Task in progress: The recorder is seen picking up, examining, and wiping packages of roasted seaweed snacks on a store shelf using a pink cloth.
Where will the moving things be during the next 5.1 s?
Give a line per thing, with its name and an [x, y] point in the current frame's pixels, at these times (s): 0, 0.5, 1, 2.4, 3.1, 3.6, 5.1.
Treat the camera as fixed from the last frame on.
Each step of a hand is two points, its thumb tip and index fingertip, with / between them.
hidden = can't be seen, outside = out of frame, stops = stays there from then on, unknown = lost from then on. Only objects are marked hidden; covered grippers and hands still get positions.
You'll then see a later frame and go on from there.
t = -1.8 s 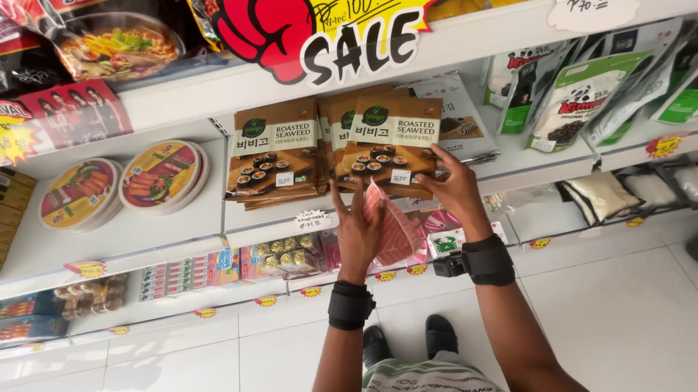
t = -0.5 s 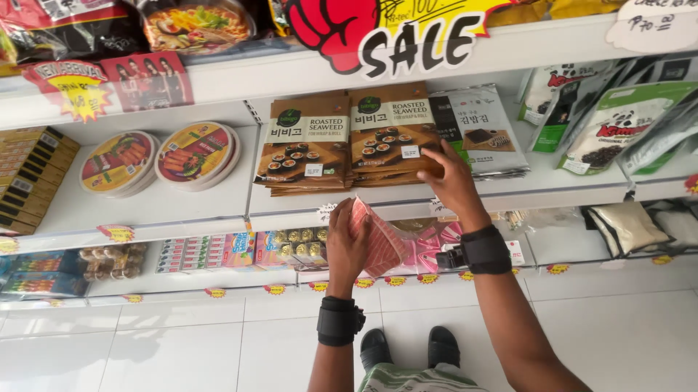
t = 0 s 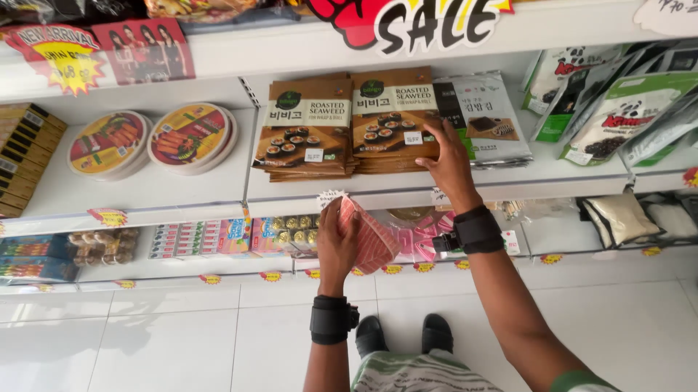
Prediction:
pink cloth: [371, 238] [323, 217] [295, 197] [369, 196] [361, 199] [364, 220] [353, 261]
brown Bibigo roasted seaweed pack: [305, 125] [305, 125] [302, 125] [303, 122] [316, 118] [316, 118] [309, 183]
left hand: [354, 214]/[340, 198] [301, 196]/[280, 184] [270, 173]/[262, 167] [358, 164]/[338, 139] [347, 177]/[331, 154] [348, 199]/[327, 179] [338, 250]/[320, 230]
right hand: [414, 161]/[427, 122] [406, 166]/[409, 123] [332, 174]/[334, 147] [427, 155]/[433, 123] [430, 152]/[438, 124] [415, 179]/[410, 170] [342, 202]/[352, 158]

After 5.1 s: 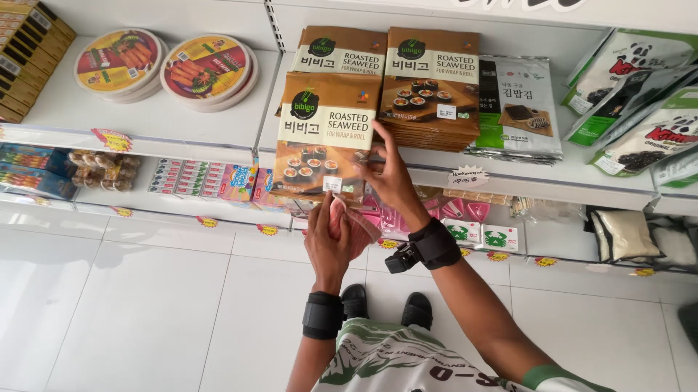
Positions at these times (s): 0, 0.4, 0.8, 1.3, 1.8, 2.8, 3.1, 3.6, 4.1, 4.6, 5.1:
pink cloth: [356, 229] [357, 233] [349, 202] [413, 187] [427, 182] [411, 205] [412, 208] [456, 211] [467, 223] [435, 236] [364, 248]
brown Bibigo roasted seaweed pack: [325, 138] [348, 139] [416, 151] [450, 140] [468, 150] [465, 168] [494, 196] [514, 198] [488, 211] [505, 216] [428, 175]
left hand: [342, 215]/[328, 191] [340, 221]/[331, 208] [323, 191]/[312, 177] [439, 236]/[456, 184] [456, 225]/[461, 175] [413, 192]/[407, 180] [423, 214]/[430, 191] [444, 254]/[503, 217] [473, 237]/[493, 192] [423, 202]/[413, 164] [395, 235]/[396, 210]
right hand: [355, 166]/[374, 122] [379, 179]/[378, 153] [437, 201]/[440, 160] [445, 218]/[446, 185] [456, 227]/[450, 200] [494, 201]/[520, 161] [524, 190]/[510, 157] [530, 181]/[512, 150] [500, 231]/[483, 211] [534, 197]/[487, 172] [461, 176]/[459, 163]

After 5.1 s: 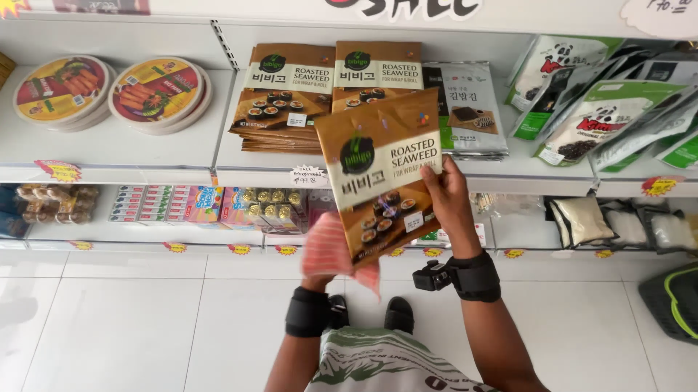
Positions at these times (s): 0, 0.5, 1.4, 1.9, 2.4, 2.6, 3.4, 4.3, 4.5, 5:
pink cloth: [330, 250] [297, 243] [296, 196] [306, 194] [343, 201] [401, 220] [488, 194] [508, 213] [474, 220] [407, 176]
brown Bibigo roasted seaweed pack: [387, 174] [303, 133] [288, 97] [292, 95] [314, 87] stops
green and white Kimnori panda pouch: [600, 124] [600, 124] [600, 124] [600, 124] [600, 124] [600, 124] [586, 122] [511, 188] [479, 209] [434, 193]
left hand: [359, 235]/[359, 211] [329, 224]/[329, 199] [287, 159]/[286, 160] [288, 142]/[283, 127] [314, 160]/[311, 155] [385, 183]/[382, 160] [463, 173]/[477, 174] [518, 223]/[513, 181] [486, 228]/[483, 204] [426, 181]/[417, 158]
right hand: [418, 173]/[416, 161] [365, 162]/[373, 127] [325, 170]/[323, 131] [321, 177]/[321, 140] [408, 187]/[397, 161] [484, 191]/[474, 170] [659, 110]/[692, 77] [580, 162]/[592, 156] [547, 180]/[560, 168] [477, 236]/[479, 203]

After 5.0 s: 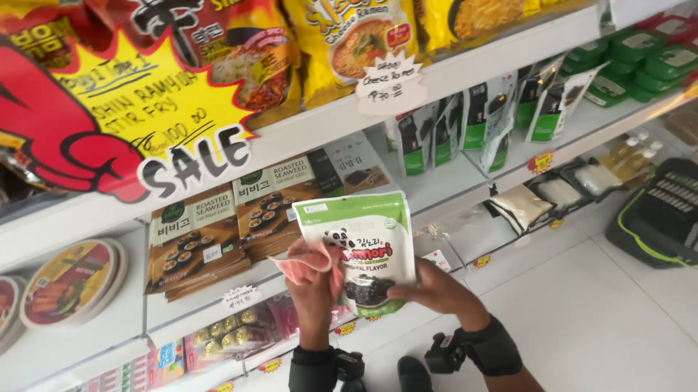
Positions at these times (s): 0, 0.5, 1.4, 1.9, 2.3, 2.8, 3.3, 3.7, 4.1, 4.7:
pink cloth: [313, 265] [316, 273] [333, 263] [323, 265] [302, 255] [285, 271] [328, 293] [318, 291] [289, 290] [294, 293]
green and white Kimnori panda pouch: [363, 254] [357, 229] [390, 200] [369, 227] [358, 259] [364, 256] [354, 235] [363, 234] [370, 232] [346, 257]
left hand: [330, 262]/[316, 244] [335, 272]/[327, 259] [346, 260]/[342, 245] [340, 259]/[329, 240] [317, 252]/[309, 236] [294, 271]/[291, 257] [335, 288]/[315, 258] [329, 280]/[312, 262] [288, 292]/[279, 265] [307, 285]/[296, 272]
right hand: [393, 292]/[387, 256] [377, 278]/[374, 245] [399, 239]/[395, 222] [393, 257]/[388, 240] [383, 285]/[378, 269] [383, 243]/[377, 239] [380, 242]/[374, 225] [362, 275]/[361, 248] [371, 273]/[372, 238] [360, 295]/[359, 264]

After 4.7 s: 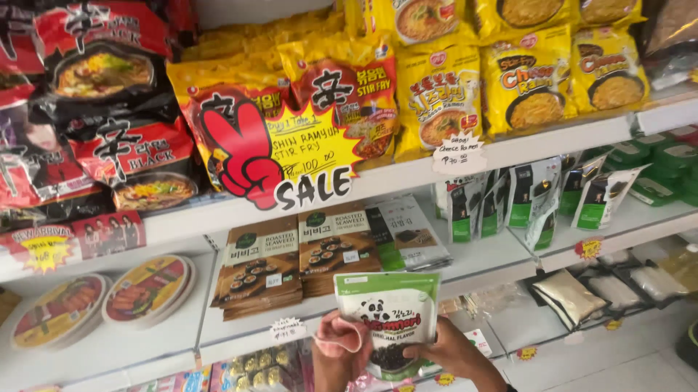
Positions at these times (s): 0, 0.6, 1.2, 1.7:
pink cloth: [345, 338] [369, 346] [399, 331] [448, 274]
green and white Kimnori panda pouch: [389, 322] [414, 278] [437, 290] [480, 257]
left hand: [358, 332]/[349, 318] [384, 344]/[372, 325] [418, 331]/[410, 317] [462, 275]/[459, 267]
right hand: [407, 350]/[407, 321] [429, 319]/[428, 295] [457, 314]/[467, 278] [494, 266]/[521, 239]

